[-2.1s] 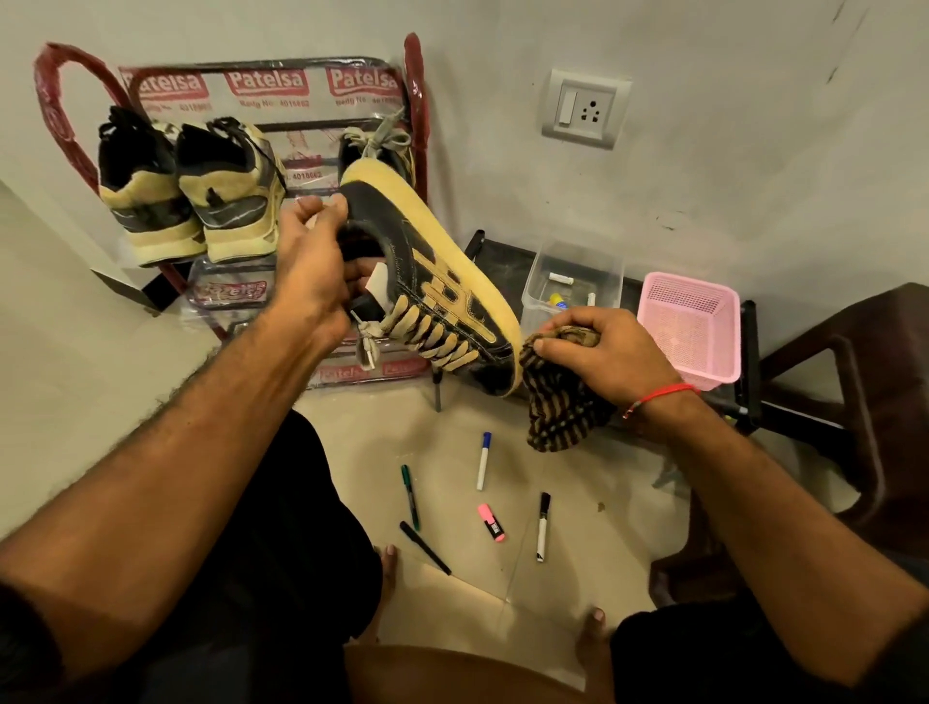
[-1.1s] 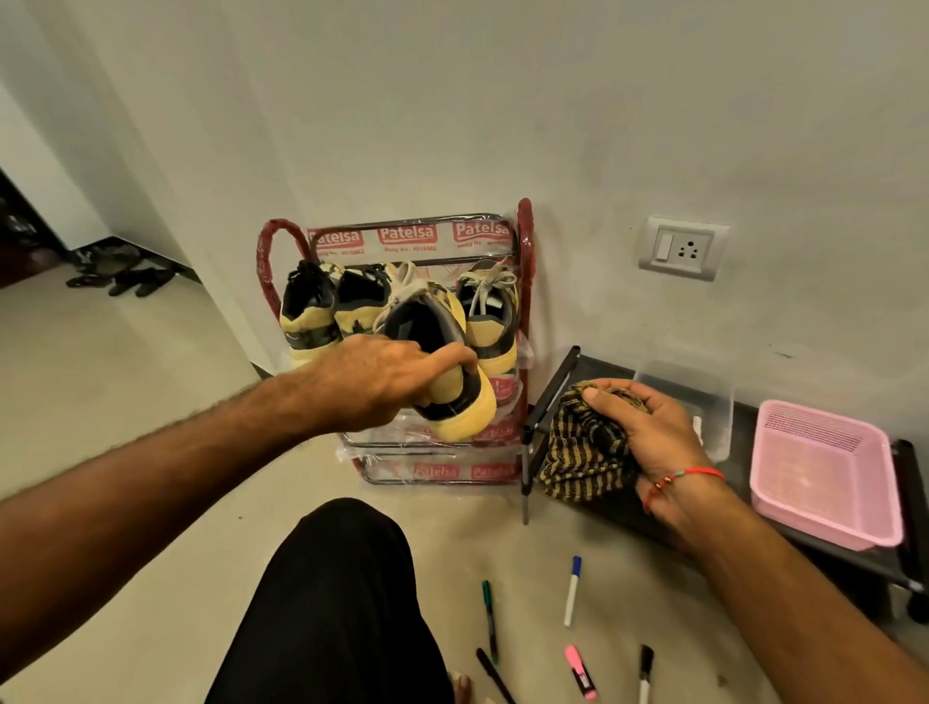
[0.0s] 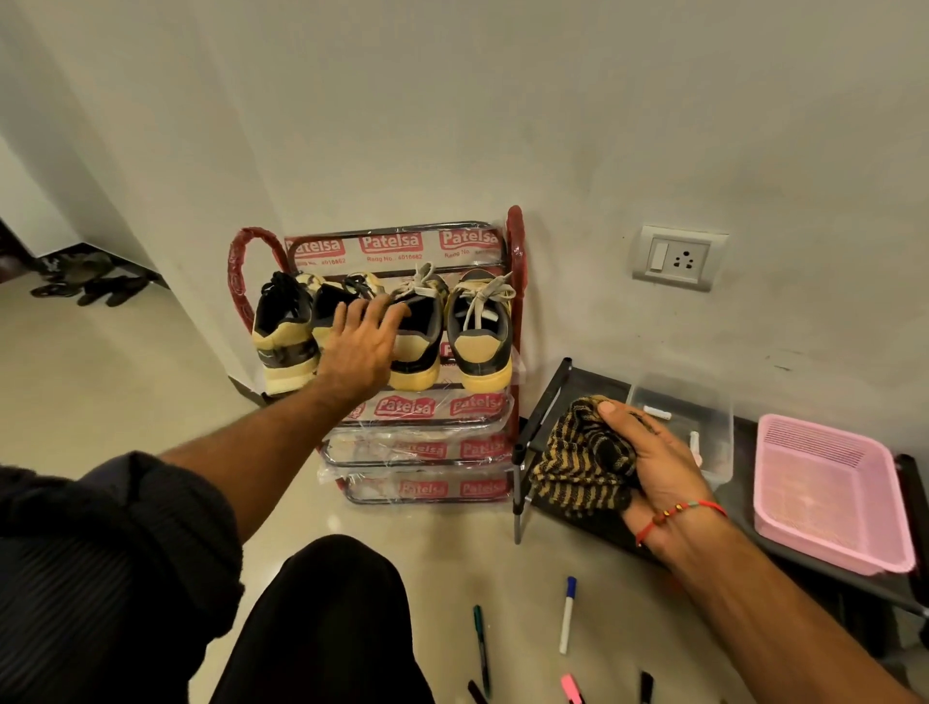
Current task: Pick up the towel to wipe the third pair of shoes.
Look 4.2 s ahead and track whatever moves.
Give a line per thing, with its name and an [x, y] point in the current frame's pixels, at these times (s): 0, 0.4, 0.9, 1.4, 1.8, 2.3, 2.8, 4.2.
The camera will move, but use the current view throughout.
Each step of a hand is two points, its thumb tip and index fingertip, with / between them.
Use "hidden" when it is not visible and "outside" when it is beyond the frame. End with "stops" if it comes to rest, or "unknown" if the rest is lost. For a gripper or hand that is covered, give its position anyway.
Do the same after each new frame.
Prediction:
beige and grey running shoe with black laces: [343, 302] [342, 330] [302, 295] [542, 407] [632, 553] [615, 557] [617, 547] [572, 547]
black and tan striped towel: [585, 459] [562, 459] [602, 437] [693, 433] [784, 496] [648, 498] [656, 524] [603, 544]
left hand: [388, 363]/[394, 314] [355, 334]/[338, 315] [307, 265]/[287, 240] [547, 335]/[528, 309] [605, 469]/[612, 491] [612, 467]/[618, 494] [617, 454]/[627, 476] [578, 445]/[593, 466]
right hand: [597, 410]/[590, 405] [583, 437]/[582, 399] [627, 425]/[616, 387] [706, 433]/[695, 393] [749, 497]/[773, 459] [636, 521]/[631, 478] [646, 500]/[643, 463] [612, 574]/[602, 503]

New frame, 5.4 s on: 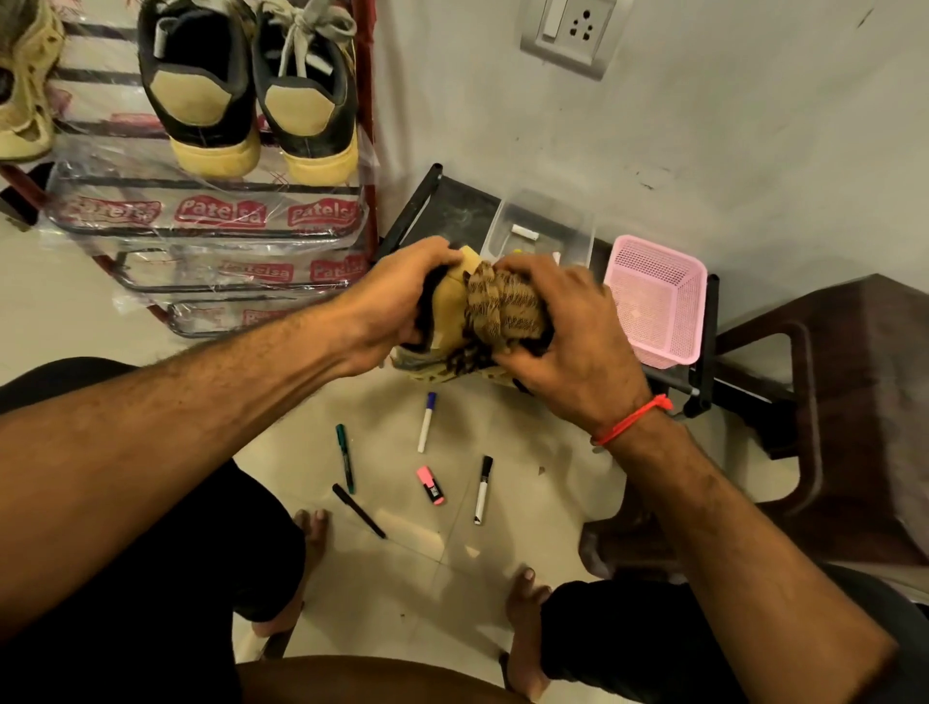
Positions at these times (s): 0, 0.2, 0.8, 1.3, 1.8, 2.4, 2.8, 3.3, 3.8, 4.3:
beige and grey running shoe with black laces: [450, 322] [463, 339] [433, 357] [425, 344] [441, 344] [447, 348] [453, 345] [464, 333] [469, 335] [462, 339]
black and tan striped towel: [502, 315] [565, 282] [495, 335] [456, 356] [501, 331] [491, 334] [502, 328] [581, 312] [597, 302] [593, 310]
left hand: [458, 253]/[463, 272] [452, 266]/[464, 276] [465, 259]/[429, 299] [453, 252]/[429, 285] [451, 253]/[426, 285] [450, 261]/[439, 291] [440, 257]/[421, 287] [438, 246]/[415, 279] [439, 254]/[417, 286] [431, 250]/[405, 283]
right hand: [490, 338]/[498, 264] [557, 301]/[570, 238] [470, 310]/[479, 278] [437, 364]/[430, 328] [476, 336]/[474, 312] [493, 328]/[494, 302] [501, 321]/[502, 300] [561, 315]/[567, 300] [572, 305]/[577, 292] [573, 306]/[577, 294]

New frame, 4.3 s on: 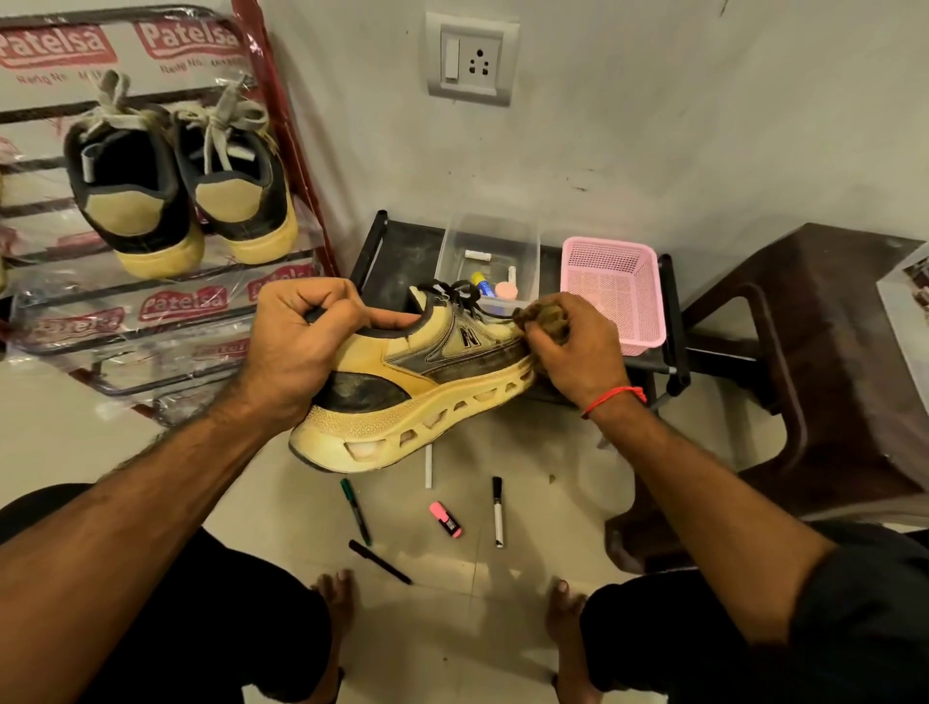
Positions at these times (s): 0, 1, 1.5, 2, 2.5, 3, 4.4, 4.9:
beige and grey running shoe with black laces: [421, 380] [411, 374] [443, 348] [432, 345] [406, 356] [388, 404] [399, 391] [403, 391]
black and tan striped towel: [544, 321] [457, 335] [384, 409] [387, 412] [386, 424] [432, 392] [460, 365] [467, 362]
left hand: [372, 305]/[355, 340] [373, 300]/[363, 330] [373, 297]/[369, 326] [367, 298]/[365, 317] [375, 285]/[387, 316] [394, 269]/[394, 322] [395, 267]/[398, 325] [388, 275]/[392, 321]
right hand: [525, 321]/[526, 309] [444, 359]/[444, 312] [389, 416]/[381, 356] [373, 426]/[369, 366] [387, 430]/[375, 379] [408, 400]/[401, 362] [443, 365]/[436, 342] [439, 374]/[430, 346]

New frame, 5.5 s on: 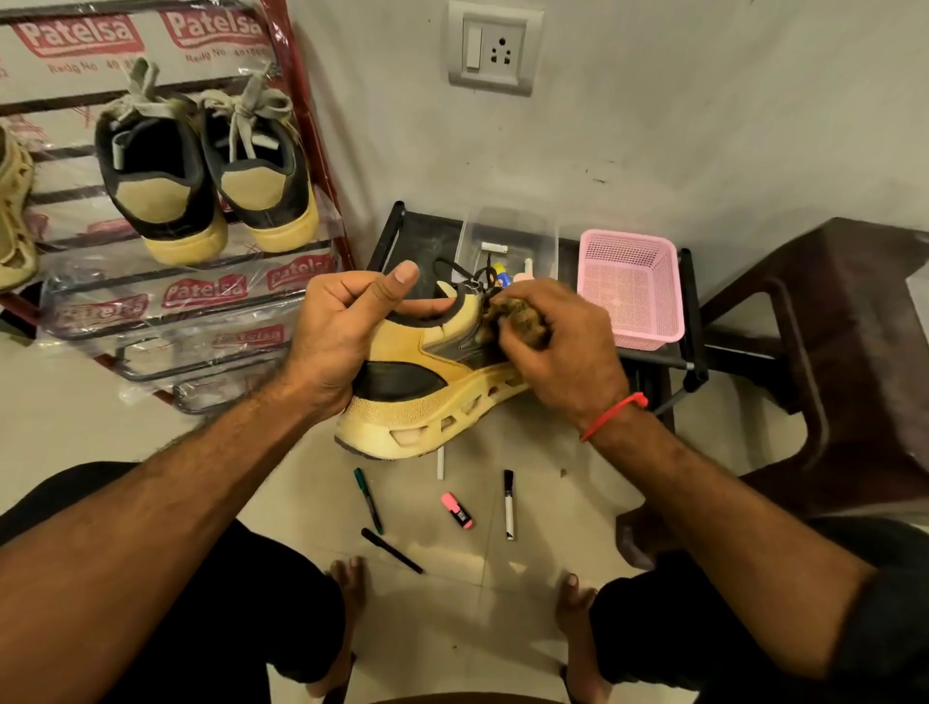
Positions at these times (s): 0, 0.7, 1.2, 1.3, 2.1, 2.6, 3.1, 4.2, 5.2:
beige and grey running shoe with black laces: [436, 372] [432, 369] [418, 359] [425, 361] [413, 353] [423, 364] [406, 404] [449, 463] [445, 385]
black and tan striped towel: [518, 321] [477, 376] [458, 382] [477, 372] [540, 327] [566, 305] [486, 359] [537, 361] [458, 370]
left hand: [412, 267]/[421, 306] [388, 257]/[408, 297] [383, 253]/[404, 292] [379, 251]/[406, 287] [355, 239]/[377, 279] [378, 254]/[371, 305] [408, 284]/[398, 331] [432, 333]/[458, 359] [412, 313]/[460, 330]
right hand: [492, 326]/[487, 303] [457, 381]/[448, 346] [441, 383]/[433, 352] [455, 375]/[447, 338] [522, 327]/[522, 307] [548, 305]/[549, 292] [464, 361]/[460, 343] [513, 333]/[517, 303] [459, 364]/[461, 325]

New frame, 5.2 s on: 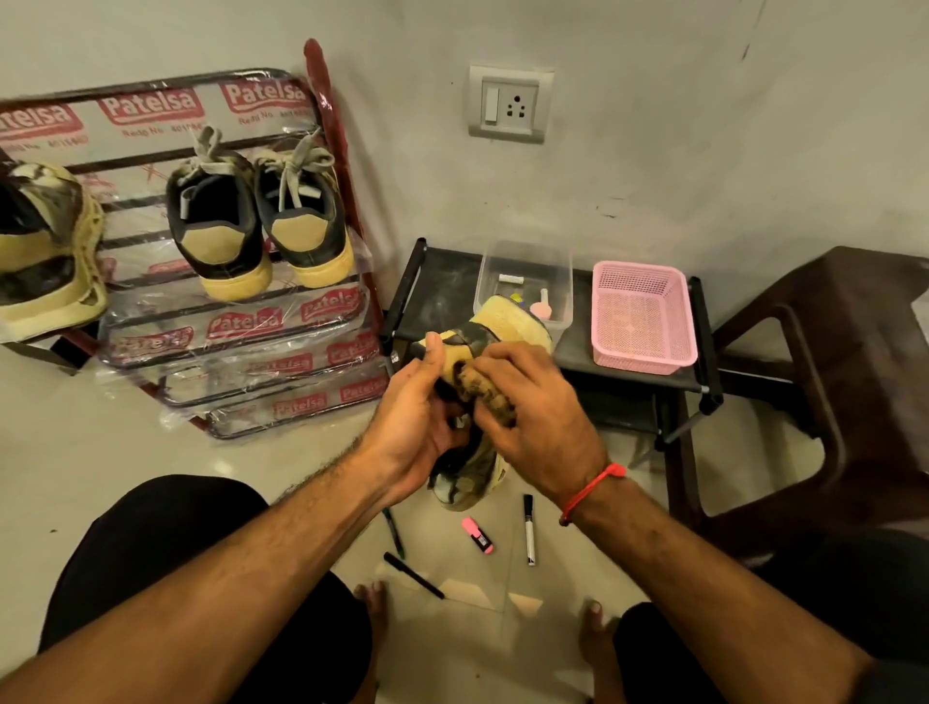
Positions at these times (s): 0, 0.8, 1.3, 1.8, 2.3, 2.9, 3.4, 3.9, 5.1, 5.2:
beige and grey running shoe with black laces: [473, 406] [481, 406] [492, 437] [476, 414] [478, 409] [461, 383] [486, 423] [484, 409] [465, 355] [462, 365]
black and tan striped towel: [486, 392] [503, 385] [495, 371] [517, 348] [524, 333] [478, 383] [509, 355] [511, 348] [513, 380] [510, 379]
left hand: [444, 341]/[486, 356] [439, 334]/[478, 352] [442, 345]/[489, 361] [416, 332]/[463, 344] [433, 333]/[477, 350] [386, 323]/[441, 330] [460, 352]/[496, 368] [459, 350]/[491, 368] [488, 390]/[474, 369] [468, 365]/[463, 358]
right hand: [488, 386]/[487, 351] [492, 394]/[490, 365] [491, 388]/[466, 357] [481, 381]/[523, 309] [528, 346]/[528, 292] [490, 390]/[471, 351] [507, 362]/[495, 330] [523, 346]/[515, 317] [506, 367]/[500, 336] [505, 366]/[502, 333]

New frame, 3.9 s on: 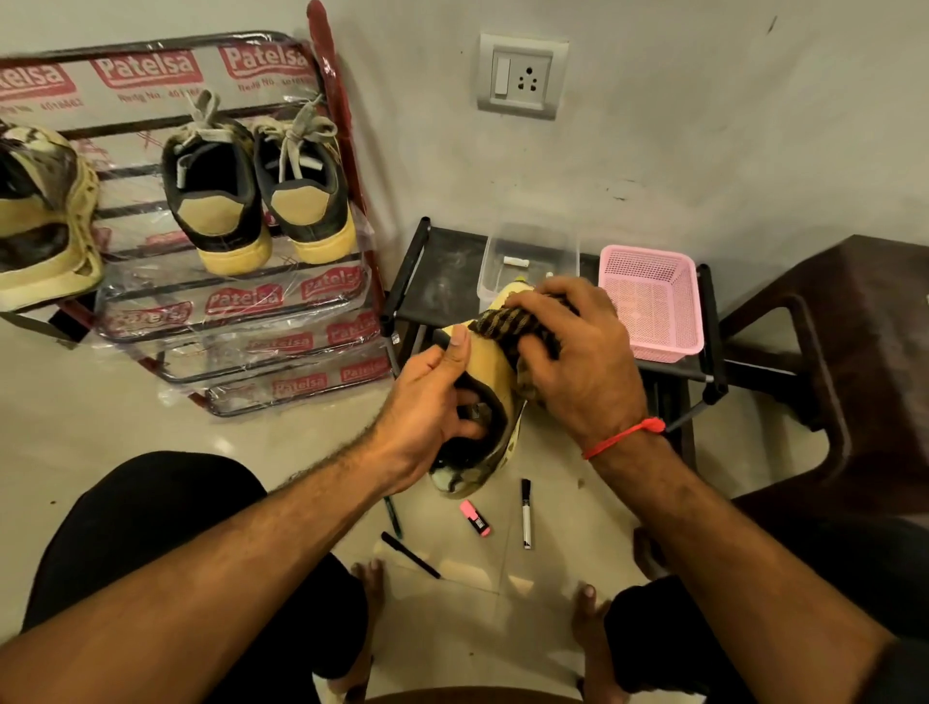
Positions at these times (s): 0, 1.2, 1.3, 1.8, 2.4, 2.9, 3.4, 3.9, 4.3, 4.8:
beige and grey running shoe with black laces: [486, 392] [468, 335] [465, 346] [459, 345] [460, 364] [462, 380] [451, 359] [464, 433] [461, 410] [451, 397]
black and tan striped towel: [515, 329] [517, 362] [514, 361] [506, 376] [501, 354] [519, 349] [507, 346] [514, 332] [506, 340] [441, 477]
left hand: [462, 330]/[494, 350] [491, 372]/[476, 351] [471, 346]/[466, 339] [463, 350]/[447, 347] [442, 317]/[445, 316] [446, 291]/[429, 312] [442, 280]/[424, 288] [423, 289]/[422, 299] [451, 266]/[447, 283] [427, 264]/[429, 290]
right hand: [528, 328]/[521, 297] [510, 349]/[505, 317] [509, 348]/[507, 313] [501, 366]/[493, 328] [480, 350]/[484, 308] [497, 340]/[508, 297] [489, 345]/[498, 298] [501, 346]/[496, 311] [494, 347]/[486, 314] [444, 485]/[420, 449]

